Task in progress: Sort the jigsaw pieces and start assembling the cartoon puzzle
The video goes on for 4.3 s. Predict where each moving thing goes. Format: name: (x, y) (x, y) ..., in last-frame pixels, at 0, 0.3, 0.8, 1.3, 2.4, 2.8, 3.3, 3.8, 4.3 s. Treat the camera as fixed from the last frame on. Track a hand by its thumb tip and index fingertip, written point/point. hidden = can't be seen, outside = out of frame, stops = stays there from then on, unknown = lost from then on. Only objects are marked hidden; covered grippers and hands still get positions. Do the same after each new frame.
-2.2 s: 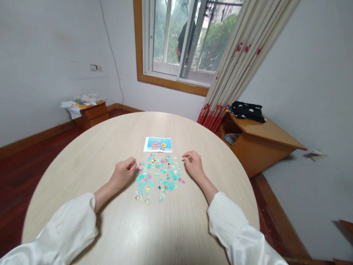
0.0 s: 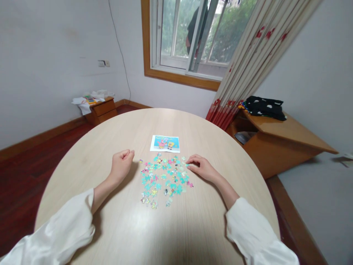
pink and teal jigsaw piece: (146, 170) (146, 170) (146, 170) (146, 170) (146, 170) (145, 168) (137, 156) stops
left hand: (134, 152)/(123, 161) (135, 154)/(127, 161) (131, 159)/(138, 161) (135, 163)/(143, 161) (131, 159)/(139, 158) (139, 166)/(146, 169) (134, 167)/(142, 171) (140, 171)/(151, 174) (140, 175)/(151, 177)

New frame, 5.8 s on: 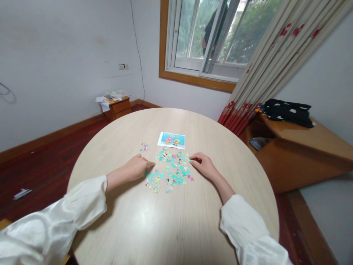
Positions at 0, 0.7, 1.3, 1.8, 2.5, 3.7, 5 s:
light blue and white jigsaw piece: hidden (156, 170) (137, 170) (125, 172) stops
turquoise and white jigsaw piece: hidden hidden (148, 184) (147, 186) (129, 180) (127, 180) (127, 180)
left hand: (147, 167)/(153, 170) (144, 171)/(155, 171) (122, 174)/(138, 172) (134, 192)/(147, 191) (111, 188)/(128, 183) (146, 190)/(157, 186) (153, 197)/(165, 196)

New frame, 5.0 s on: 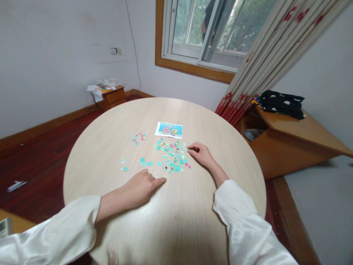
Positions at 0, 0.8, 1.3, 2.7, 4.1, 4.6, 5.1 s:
pale blue jigsaw piece: (165, 180) (173, 194) (135, 170) hidden hidden hidden hidden
turquoise and white jigsaw piece: (125, 169) (125, 169) (125, 169) (110, 172) stops
left hand: (152, 184)/(163, 183) (163, 201)/(166, 203) (121, 178)/(134, 175) (107, 182)/(121, 175) (103, 185)/(116, 178) (94, 188)/(108, 181) (98, 181)/(112, 172)
right hand: (188, 151)/(187, 150) (188, 150)/(187, 150) (188, 150)/(187, 151) (188, 175)/(179, 174) (180, 159)/(177, 159) (165, 157)/(163, 159) (124, 167)/(125, 168)

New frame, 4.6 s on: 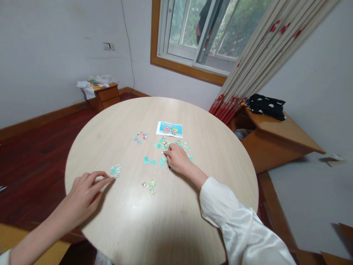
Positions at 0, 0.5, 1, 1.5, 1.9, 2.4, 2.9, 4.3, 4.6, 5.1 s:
dark blue and white jigsaw piece: (169, 167) (169, 167) (168, 167) (166, 167) (165, 167) (165, 168) (158, 182) stops
turquoise and white jigsaw piece: (115, 172) (115, 172) (116, 173) (117, 174) (119, 169) (121, 164) (123, 159) stops
left hand: (99, 188)/(112, 180) (103, 180)/(116, 172) (113, 171)/(126, 163) (110, 172)/(117, 159) (126, 172)/(130, 158) (133, 156)/(135, 152) (152, 181)/(151, 167) (141, 171)/(146, 171) (141, 172)/(146, 172) (141, 172)/(148, 173)
right hand: (168, 155)/(165, 157) (129, 166)/(128, 167) (162, 166)/(156, 166) (173, 173)/(168, 176) (172, 174)/(165, 174) (172, 176)/(164, 173) (177, 168)/(168, 166) (177, 166)/(170, 166) (175, 174)/(167, 174) (177, 173)/(169, 170)

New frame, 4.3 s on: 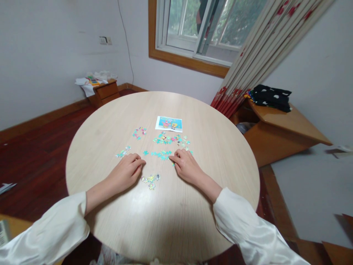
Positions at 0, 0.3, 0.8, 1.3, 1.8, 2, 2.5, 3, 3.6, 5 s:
bright pink jigsaw piece: (193, 159) (193, 159) (193, 159) (193, 159) (193, 159) (193, 159) (193, 159) (193, 159) (193, 159) (184, 177)
green and yellow jigsaw piece: hidden (168, 164) (168, 162) (170, 173) (165, 179) stops
left hand: (140, 166)/(146, 166) (140, 167)/(146, 167) (141, 167)/(147, 168) (140, 168)/(147, 168) (140, 169)/(146, 169) (140, 168)/(146, 169) (140, 169)/(146, 170) (139, 168)/(145, 170) (139, 169)/(146, 170) (164, 193)/(170, 184)
right hand: (177, 160)/(170, 160) (175, 168)/(167, 168) (177, 167)/(169, 164) (178, 181)/(169, 175) (188, 156)/(180, 153) (185, 156)/(180, 155) (179, 163)/(176, 166) (170, 170)/(167, 172) (168, 168)/(166, 170) (192, 183)/(182, 179)

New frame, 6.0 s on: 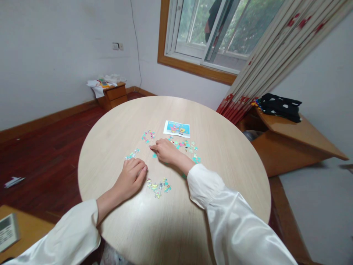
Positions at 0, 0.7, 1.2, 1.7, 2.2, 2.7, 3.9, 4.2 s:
pink jigsaw piece: (182, 144) (182, 144) (181, 142) (169, 139) (156, 136) stops
left hand: (145, 167)/(146, 173) (145, 166)/(146, 172) (146, 167)/(147, 173) (146, 167)/(147, 173) (145, 166)/(146, 172) (140, 163)/(142, 169) (134, 160)/(140, 161) (136, 164)/(141, 161)
right hand: (156, 150)/(152, 150) (193, 141)/(184, 140) (186, 143)/(181, 144) (176, 137)/(174, 138) (172, 133)/(164, 132) (177, 137)/(173, 138) (179, 139)/(171, 139) (182, 143)/(174, 143)

